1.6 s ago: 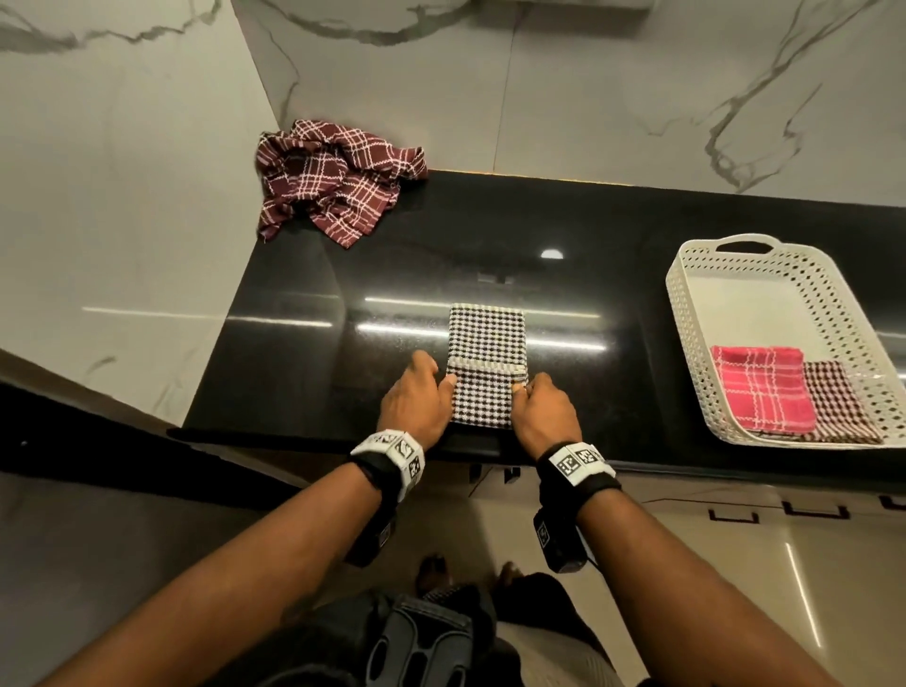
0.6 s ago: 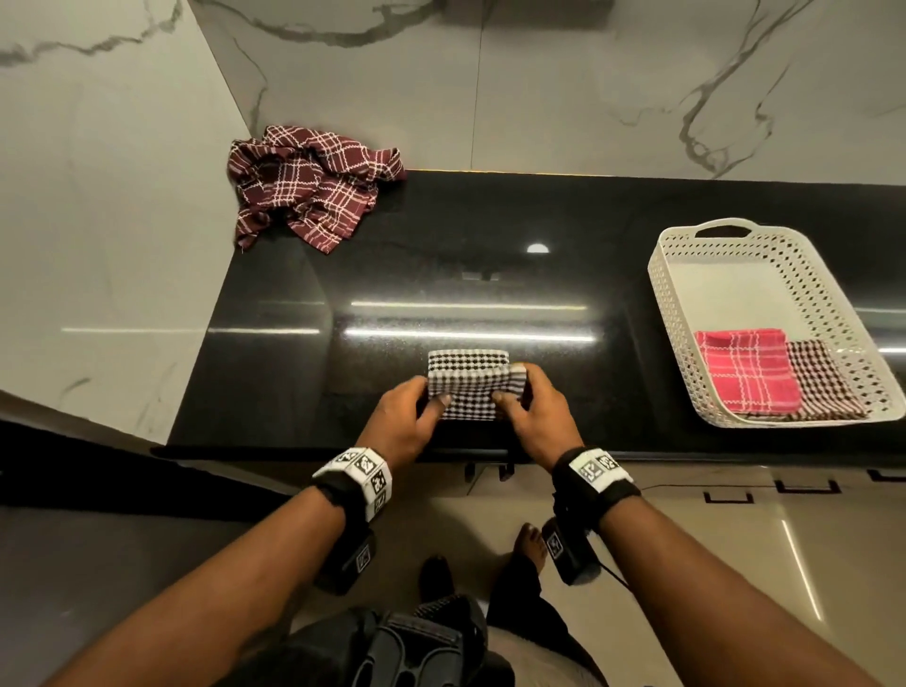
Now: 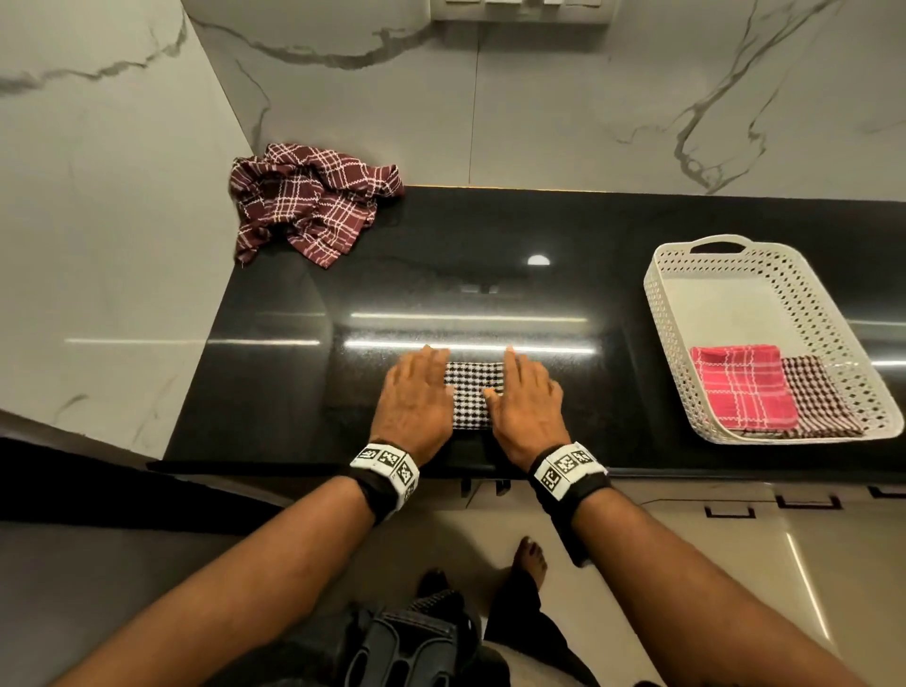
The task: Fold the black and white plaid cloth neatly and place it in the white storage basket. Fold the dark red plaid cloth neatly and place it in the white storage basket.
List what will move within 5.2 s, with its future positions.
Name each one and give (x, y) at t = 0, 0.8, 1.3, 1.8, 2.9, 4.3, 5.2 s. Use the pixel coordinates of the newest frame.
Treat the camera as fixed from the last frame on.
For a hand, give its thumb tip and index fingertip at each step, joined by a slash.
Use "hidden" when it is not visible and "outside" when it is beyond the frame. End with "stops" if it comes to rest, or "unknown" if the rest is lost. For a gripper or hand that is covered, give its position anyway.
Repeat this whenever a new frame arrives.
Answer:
black and white plaid cloth: (474, 394) (490, 426) (776, 370) (789, 394) hidden hidden (820, 385)
dark red plaid cloth: (320, 210) (320, 210) (320, 210) hidden (319, 224) (371, 294) (424, 255)
left hand: (449, 395)/(444, 357) (487, 418)/(499, 399) (809, 324)/(801, 315) (822, 354)/(806, 343) (349, 245)/(348, 234) (399, 312)/(396, 301) (365, 211)/(361, 214)
right hand: (486, 390)/(505, 354) (520, 423)/(514, 390) (867, 380)/(869, 371) (875, 392)/(875, 390) (441, 330)/(446, 301) (426, 259)/(418, 238) (456, 151)/(463, 147)

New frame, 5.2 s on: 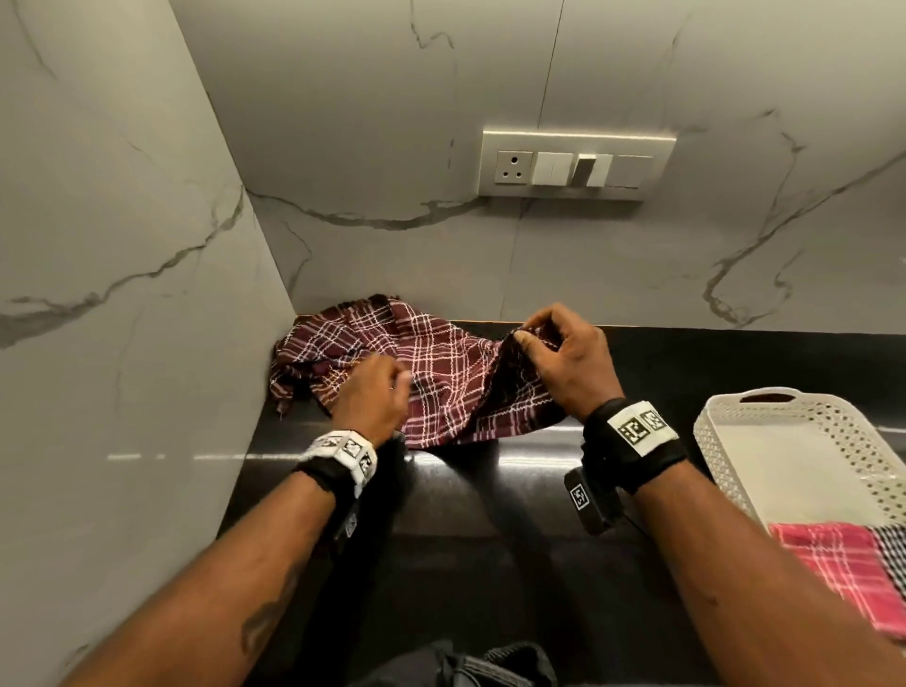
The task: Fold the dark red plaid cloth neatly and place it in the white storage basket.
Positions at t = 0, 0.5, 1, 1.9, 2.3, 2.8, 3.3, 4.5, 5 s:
dark red plaid cloth: (450, 382) (550, 474) outside outside (650, 629) outside outside (501, 542) (514, 556)
left hand: (412, 376)/(405, 376) (492, 377)/(496, 380) (556, 454)/(563, 437) (595, 536)/(601, 520) (365, 337)/(371, 330) (237, 500)/(270, 474) outside (374, 463)/(364, 446) (391, 535)/(376, 484)
right hand: (519, 337)/(526, 333) (586, 414)/(584, 396) (673, 662)/(669, 662) (733, 566)/(730, 566) (758, 329)/(720, 330) (887, 426)/(856, 396) outside (586, 442)/(585, 424) (574, 493)/(598, 451)

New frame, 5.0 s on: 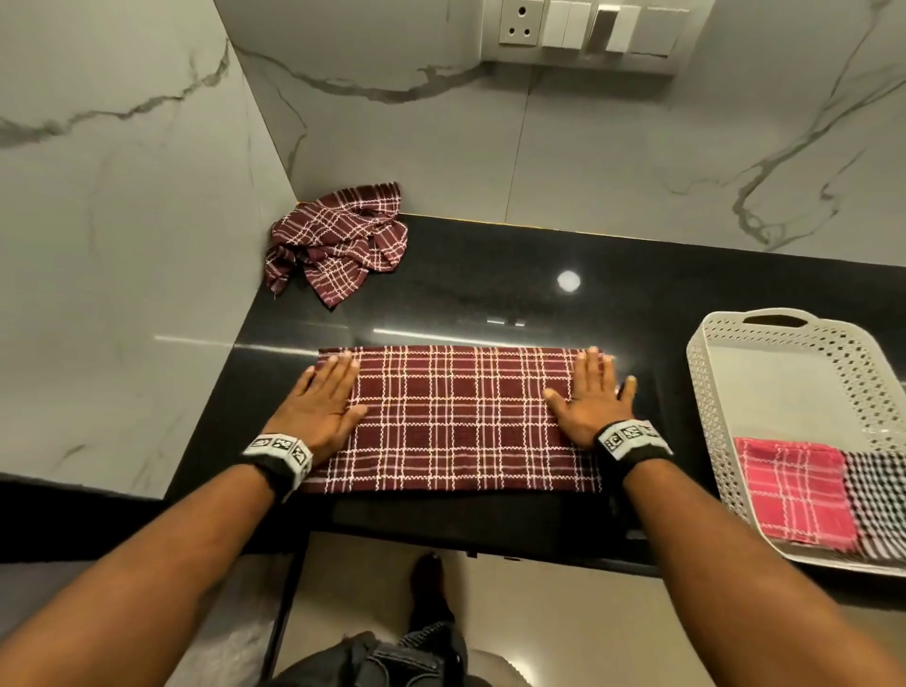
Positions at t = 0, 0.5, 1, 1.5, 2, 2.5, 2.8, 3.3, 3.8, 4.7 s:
dark red plaid cloth: (457, 419) (462, 417) (463, 426) (464, 425) (488, 368) (498, 381) (510, 424) (531, 526) (504, 441) (506, 439)
left hand: (364, 405)/(356, 362) (399, 453)/(391, 404) (402, 480)/(390, 429) (367, 428)/(370, 403) (439, 464)/(446, 453) (442, 538)/(431, 491) (419, 554)/(434, 549) (418, 570)/(433, 551) (449, 367)/(450, 364) (459, 430)/(457, 386)
right hand: (546, 391)/(580, 356) (525, 436)/(544, 394) (497, 488)/(515, 437) (512, 445)/(523, 435) (495, 330)/(500, 298) (515, 562)/(533, 508) (578, 580)/(564, 561) (635, 577)/(626, 569) (579, 383)/(572, 382) (553, 441)/(579, 399)

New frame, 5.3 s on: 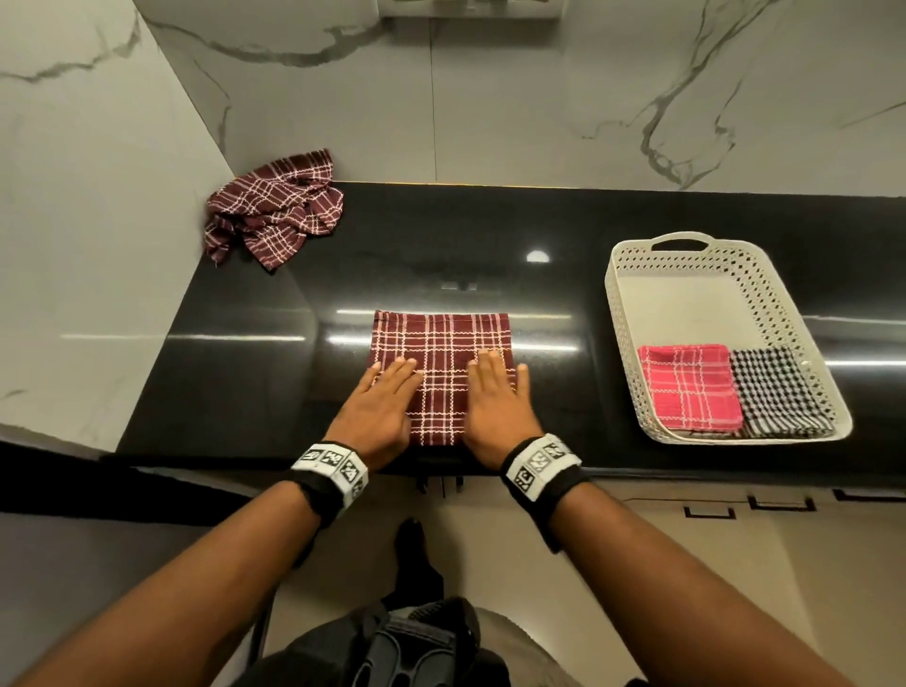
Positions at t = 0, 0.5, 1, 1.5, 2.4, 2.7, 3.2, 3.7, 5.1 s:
dark red plaid cloth: (440, 375) (439, 413) (438, 396) (438, 392) (416, 387) (414, 390) (414, 386) (423, 379) (527, 357)
left hand: (406, 414)/(418, 373) (367, 486)/(386, 426) (374, 383)/(359, 394) (401, 387)/(391, 363) (394, 423)/(407, 377) (390, 473)/(403, 408) (383, 410)/(383, 404) (394, 365)/(383, 377) (536, 347)/(527, 330)
right hand: (464, 407)/(472, 362) (502, 482)/(485, 422) (505, 383)/(510, 404) (469, 394)/(485, 362) (438, 458)/(445, 414) (449, 480)/(427, 405) (434, 405)/(437, 400) (451, 356)/(463, 370) (552, 366)/(554, 350)

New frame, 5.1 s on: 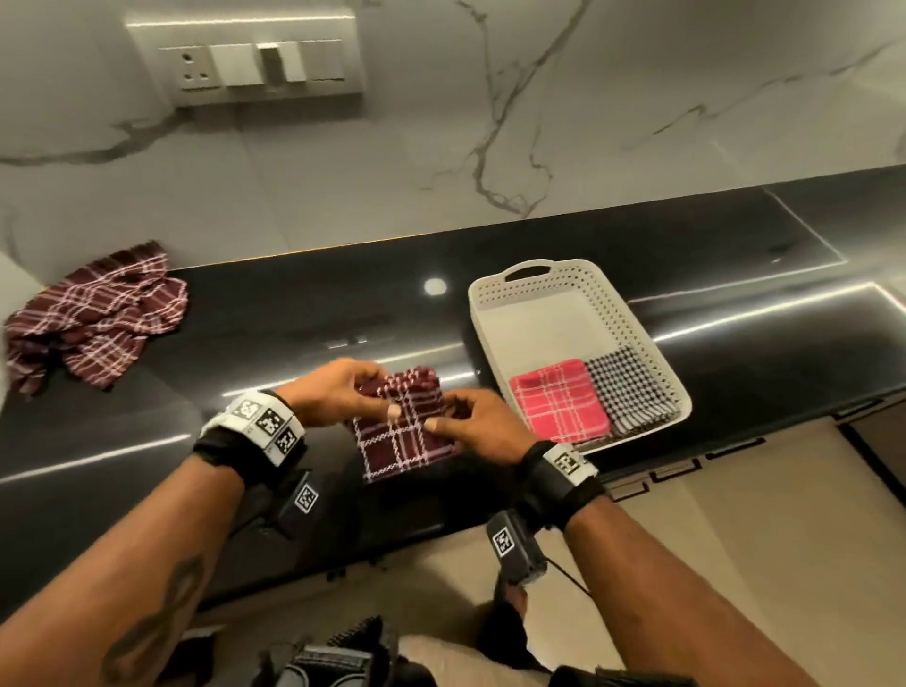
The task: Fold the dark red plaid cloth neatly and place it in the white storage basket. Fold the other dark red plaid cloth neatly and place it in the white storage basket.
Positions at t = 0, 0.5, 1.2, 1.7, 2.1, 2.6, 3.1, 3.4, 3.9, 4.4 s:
dark red plaid cloth: (403, 422) (568, 315) (552, 340) stops
dark red plaid cloth: (96, 316) (96, 316) (96, 316) (114, 314) (131, 326) (165, 391) (177, 420) (187, 407) (201, 397) (202, 355)
left hand: (405, 413)/(398, 394) (547, 305)/(539, 296) (483, 269)/(480, 262) (117, 384)/(116, 366) (145, 387)/(145, 380) (168, 410)/(173, 386) (123, 366)/(124, 372) (112, 353)/(125, 352) (118, 308)/(113, 256) (78, 240)/(73, 238)
right hand: (429, 425)/(430, 406) (581, 317)/(582, 317) (536, 292)/(544, 285) (243, 438)/(245, 394) (242, 442)/(241, 391) (241, 436)/(244, 394) (183, 356)/(189, 356) (189, 299)/(189, 299) (160, 300)/(155, 276) (266, 282)/(271, 288)

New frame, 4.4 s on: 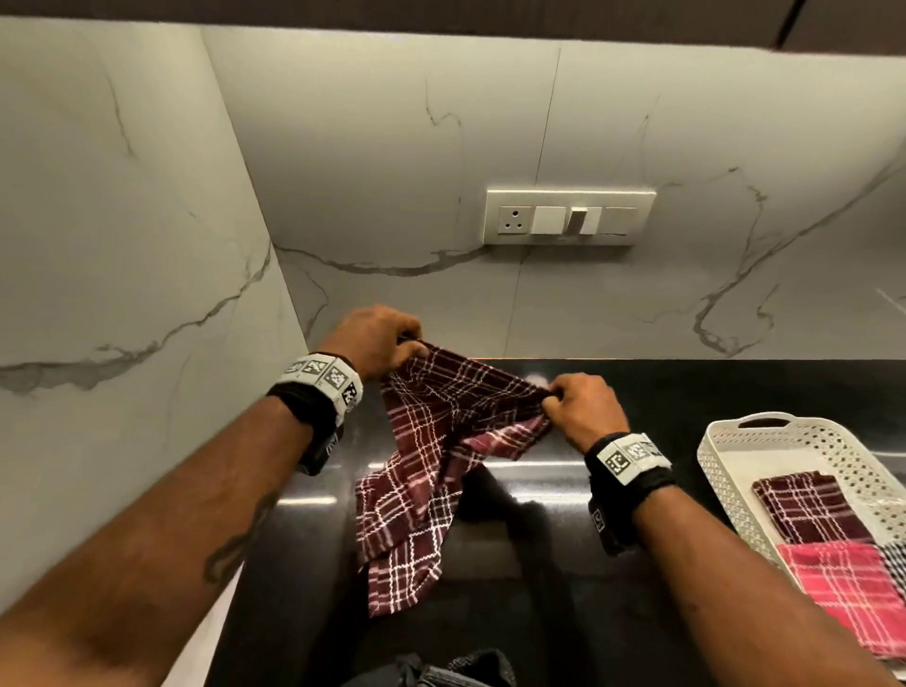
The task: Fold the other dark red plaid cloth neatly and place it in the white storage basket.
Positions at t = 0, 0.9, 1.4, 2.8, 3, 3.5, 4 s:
dark red plaid cloth: (432, 446) (537, 383) (575, 656) (491, 554) (491, 551) (484, 560) (505, 575)
left hand: (427, 348)/(418, 345) (248, 356)/(252, 344) outside (344, 509)/(337, 502) (430, 517)/(431, 485) (388, 558)/(360, 512) (400, 625)/(377, 570)
right hand: (551, 403)/(550, 408) (710, 349)/(696, 341) (709, 676)/(685, 675) (595, 460)/(601, 461) (529, 480)/(537, 459) (553, 507)/(577, 468) (572, 566)/(584, 514)

